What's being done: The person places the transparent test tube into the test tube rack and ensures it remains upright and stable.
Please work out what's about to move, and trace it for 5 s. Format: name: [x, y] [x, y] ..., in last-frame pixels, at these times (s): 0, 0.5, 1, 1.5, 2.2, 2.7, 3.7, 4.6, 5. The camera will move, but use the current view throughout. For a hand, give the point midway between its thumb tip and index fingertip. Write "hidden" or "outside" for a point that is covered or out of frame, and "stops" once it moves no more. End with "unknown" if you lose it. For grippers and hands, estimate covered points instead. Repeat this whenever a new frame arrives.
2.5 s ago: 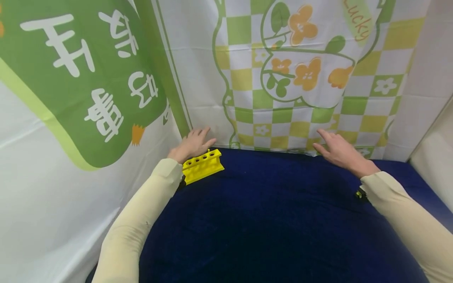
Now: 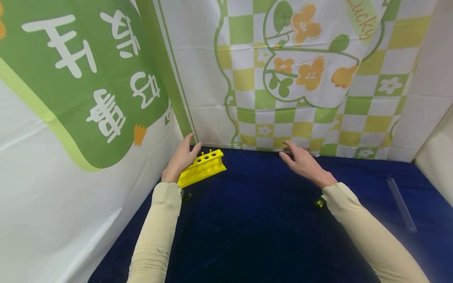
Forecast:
right hand: [273, 148] [271, 148] [266, 148] [266, 149] [262, 150] [257, 152] [248, 156] [241, 160] [239, 159]

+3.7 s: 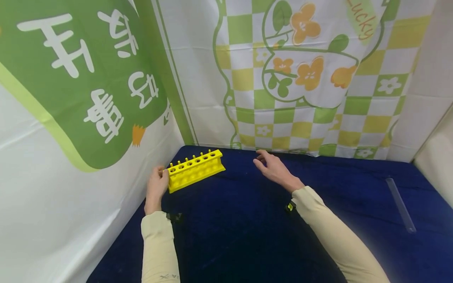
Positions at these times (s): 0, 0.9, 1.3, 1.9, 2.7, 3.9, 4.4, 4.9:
right hand: [248, 156] [240, 160] [238, 159] [234, 160] [227, 160] [219, 161] stops

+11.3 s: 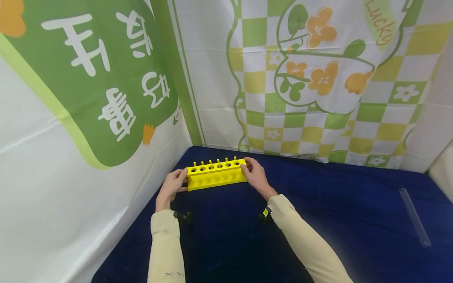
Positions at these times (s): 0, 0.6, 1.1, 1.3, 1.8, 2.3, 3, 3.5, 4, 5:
yellow test tube rack: [216, 174] [219, 174] [221, 174] [221, 174] [224, 173] [226, 173] [228, 174] [229, 174] [231, 174] [235, 174]
left hand: [183, 169] [186, 169] [189, 169] [190, 169] [192, 169] [194, 168] [196, 167] [198, 167] [200, 167] [203, 167]
right hand: [236, 161] [238, 161] [240, 161] [241, 161] [243, 161] [246, 162] [248, 162] [249, 163] [251, 163] [255, 163]

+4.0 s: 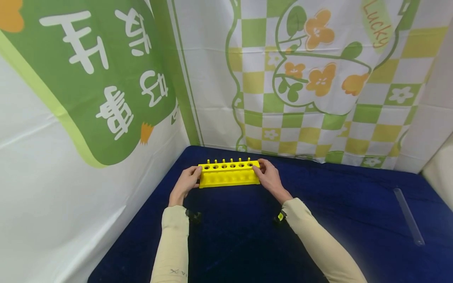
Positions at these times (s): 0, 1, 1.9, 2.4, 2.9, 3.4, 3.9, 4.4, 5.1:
yellow test tube rack: [229, 174] [233, 174] [239, 174] [241, 174] [244, 174] [247, 174] [248, 174] [251, 174] [255, 176]
left hand: [198, 167] [201, 166] [207, 167] [209, 167] [212, 166] [215, 166] [216, 165] [218, 165] [223, 165]
right hand: [249, 163] [253, 163] [258, 164] [261, 164] [264, 164] [266, 165] [268, 166] [271, 166] [276, 167]

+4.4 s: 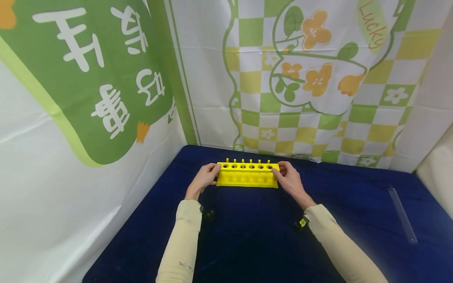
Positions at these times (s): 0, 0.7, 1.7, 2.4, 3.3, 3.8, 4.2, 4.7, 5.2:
yellow test tube rack: [248, 174] [252, 175] [258, 175] [262, 175] [268, 176] [272, 176] [274, 176] [278, 177] [282, 178]
left hand: [215, 165] [220, 165] [225, 164] [229, 165] [235, 165] [240, 165] [241, 165] [244, 166] [248, 166]
right hand: [268, 166] [273, 167] [279, 167] [283, 168] [289, 169] [295, 170] [296, 170] [300, 171] [304, 172]

